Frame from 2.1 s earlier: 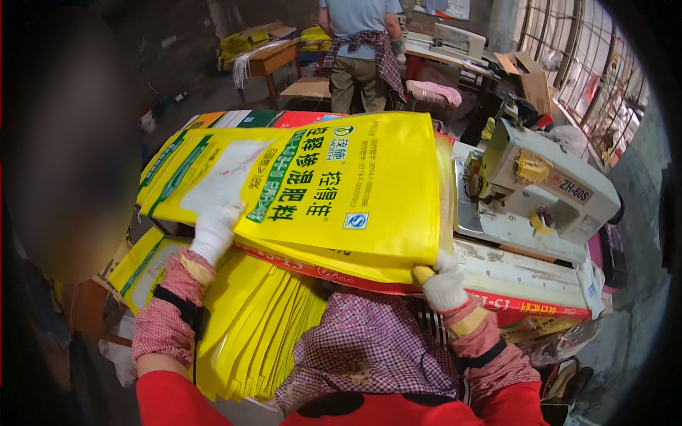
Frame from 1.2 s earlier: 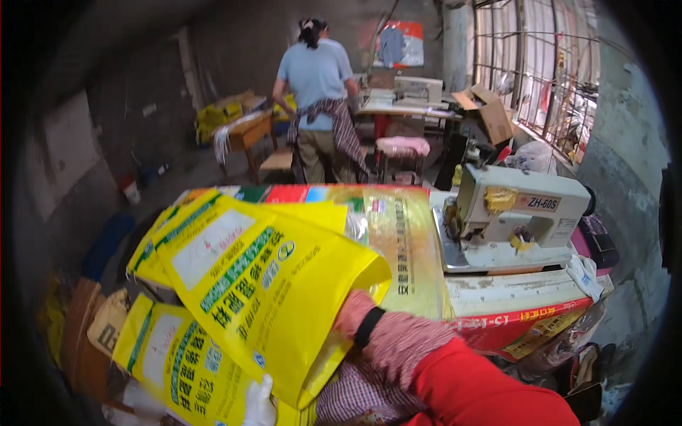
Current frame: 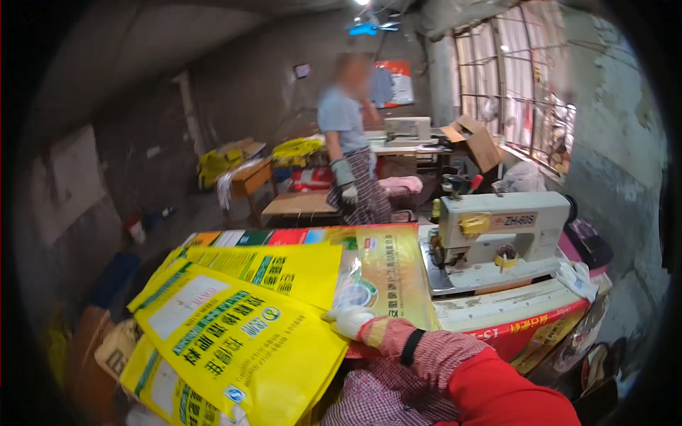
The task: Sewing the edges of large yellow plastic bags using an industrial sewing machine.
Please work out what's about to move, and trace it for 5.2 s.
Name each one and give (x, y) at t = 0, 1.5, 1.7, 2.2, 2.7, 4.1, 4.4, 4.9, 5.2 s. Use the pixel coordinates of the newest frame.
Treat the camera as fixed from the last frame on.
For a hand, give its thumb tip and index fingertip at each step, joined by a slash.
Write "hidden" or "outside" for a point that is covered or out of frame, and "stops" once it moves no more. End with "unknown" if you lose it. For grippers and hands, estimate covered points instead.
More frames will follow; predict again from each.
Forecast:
yellow printed plastic bag: (229, 335) (242, 382) stops
yellow printed plastic bag: (266, 268) (266, 268) (270, 285) (275, 292) (259, 293) (276, 274) (276, 278) (280, 295) (324, 302)
left hand: (240, 407)/(237, 397) (321, 353)/(321, 345) (336, 327)/(336, 320) (328, 355)/(328, 351) (286, 303)/(281, 302) (339, 305)/(349, 290) (337, 295)/(343, 295) (335, 210)/(332, 209) (386, 182)/(384, 180)
right hand: (331, 323)/(328, 317) (354, 383)/(338, 375) (360, 374)/(348, 366) (346, 320)/(341, 325) (336, 315)/(344, 319) (289, 317)/(292, 295) (294, 326)/(289, 314) (296, 346)/(295, 346) (340, 353)/(340, 350)

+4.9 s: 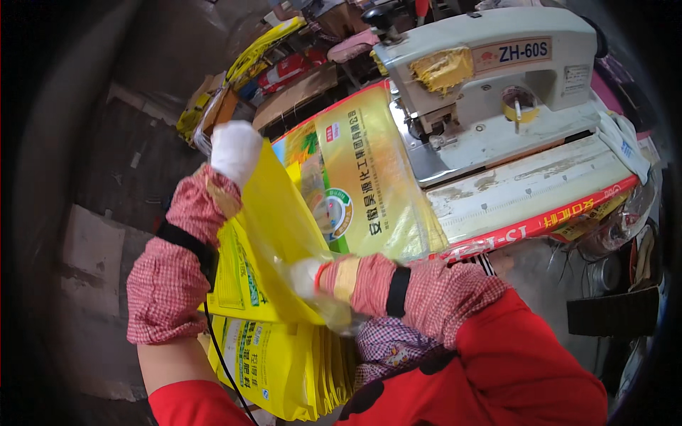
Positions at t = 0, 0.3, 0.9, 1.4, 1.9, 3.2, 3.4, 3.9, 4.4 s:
yellow printed plastic bag: (261, 250) (302, 238) (331, 240) (334, 245) (381, 250) (377, 197) (346, 209) (350, 176) (367, 180)
left hand: (252, 141)/(250, 140) (294, 69)/(292, 67) (330, 73)/(324, 72) (339, 79)/(335, 82) (396, 131)/(402, 126) (441, 145)/(434, 135) (424, 202)/(426, 188) (348, 287)/(341, 270) (367, 279)/(355, 250)
right hand: (302, 289)/(303, 286) (349, 276)/(350, 270) (413, 217)/(414, 183) (372, 214)/(372, 212) (474, 260)/(474, 257) (429, 162)/(431, 159) (424, 166)/(422, 165) (412, 186)/(420, 186) (431, 189)/(446, 186)

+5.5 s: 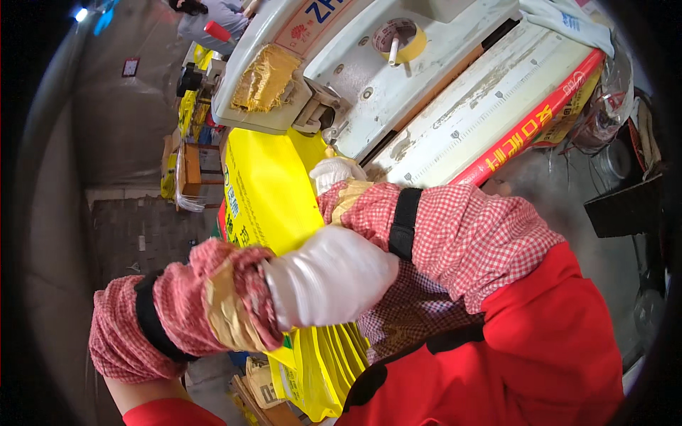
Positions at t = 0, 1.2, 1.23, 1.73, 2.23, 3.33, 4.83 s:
yellow printed plastic bag: (272, 192) (205, 194) (202, 193) (197, 254) (201, 254) (266, 307) (272, 356)
left hand: (357, 291)/(353, 281) (269, 179)/(267, 181) (268, 190)/(267, 191) (198, 299)/(165, 283) (185, 277)/(181, 272) (244, 278)/(241, 270) (330, 378)/(337, 366)
right hand: (327, 183)/(334, 179) (297, 214)/(287, 187) (299, 217)/(288, 189) (253, 264)/(257, 252) (254, 225)/(246, 202) (273, 285)/(276, 272) (318, 242)/(304, 230)

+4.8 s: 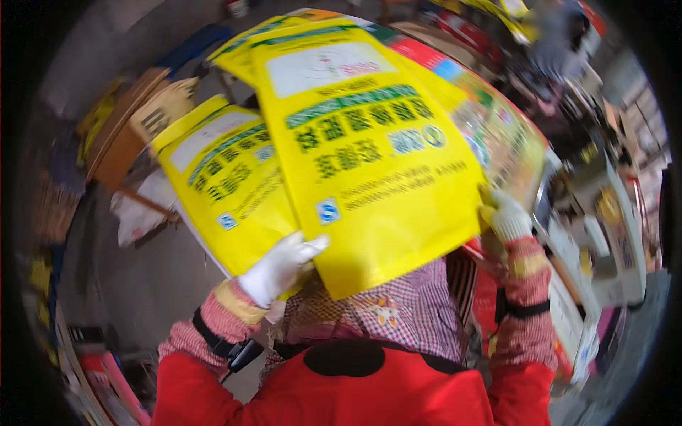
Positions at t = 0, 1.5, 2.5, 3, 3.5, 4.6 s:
yellow printed plastic bag: (357, 149) (258, 173) (250, 154) stops
yellow printed plastic bag: (410, 80) (410, 80) (345, 81) (339, 92) (351, 100) (357, 88)
left hand: (320, 242)/(330, 241) (262, 282)/(246, 268) (407, 161)/(409, 156) (401, 187)/(412, 170) (376, 44)/(369, 50) (496, 143)/(500, 131)
right hand: (482, 207)/(483, 187) (367, 208)/(370, 203) (437, 196)/(431, 193) (424, 150)/(422, 154) (467, 170)/(471, 171) (409, 101)/(412, 91)

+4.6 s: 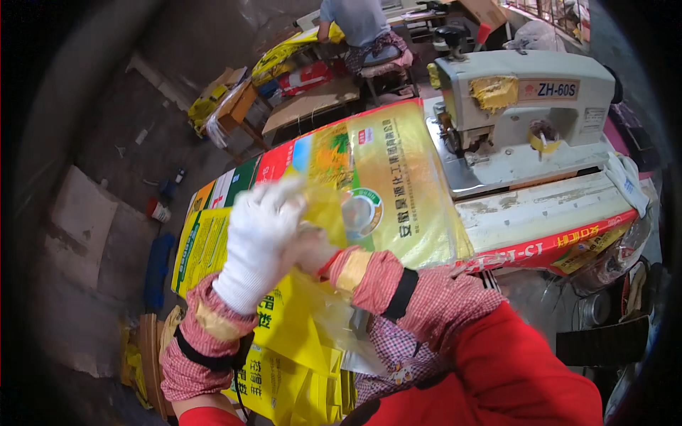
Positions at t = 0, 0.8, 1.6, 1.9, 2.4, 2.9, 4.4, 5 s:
yellow printed plastic bag: (250, 256) (275, 240) (330, 241) (334, 236) (355, 259) (375, 292) (365, 219) (340, 209)
left hand: (316, 236)/(305, 228) (270, 115)/(269, 114) (382, 80)/(376, 79) (391, 79)/(380, 80) (401, 115)/(398, 116) (418, 144)/(420, 144) (425, 138)/(423, 131) (469, 173)/(463, 177)
right hand: (271, 246)/(269, 233) (327, 290)/(316, 279) (457, 223)/(461, 207) (440, 231)/(436, 219) (415, 242)/(417, 226) (485, 267)/(481, 254) (456, 188)/(450, 181) (457, 193)/(452, 191)

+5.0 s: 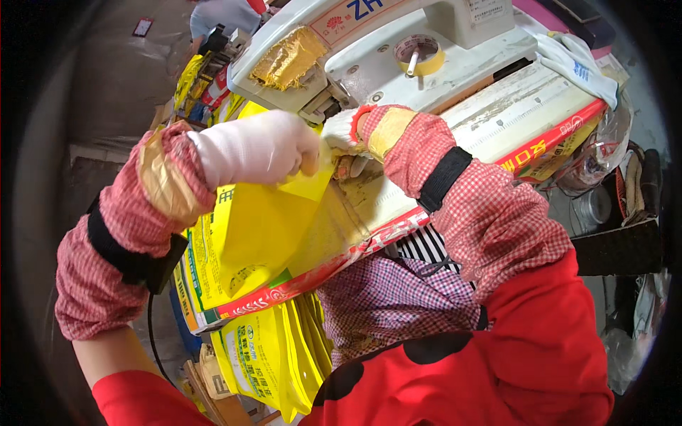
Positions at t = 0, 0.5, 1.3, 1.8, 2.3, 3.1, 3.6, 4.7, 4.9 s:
yellow printed plastic bag: (261, 218) (256, 195) (242, 173) (249, 176) (256, 174) (267, 211) (268, 203) (240, 183) (237, 171)
left hand: (300, 170)/(304, 172) (260, 315)/(245, 300) (306, 288)/(295, 274) (314, 295)/(306, 278) (326, 308)/(312, 288) (282, 204)/(284, 195) (321, 183)/(316, 167) (349, 215)/(333, 205) (336, 193)/(323, 184)
right hand: (335, 171)/(333, 169) (341, 175)/(349, 170) (331, 216)/(330, 217) (388, 245)/(386, 242) (358, 230)/(356, 218) (294, 188)/(296, 174) (338, 190)/(334, 178) (349, 184)/(351, 186) (344, 186)/(343, 195)

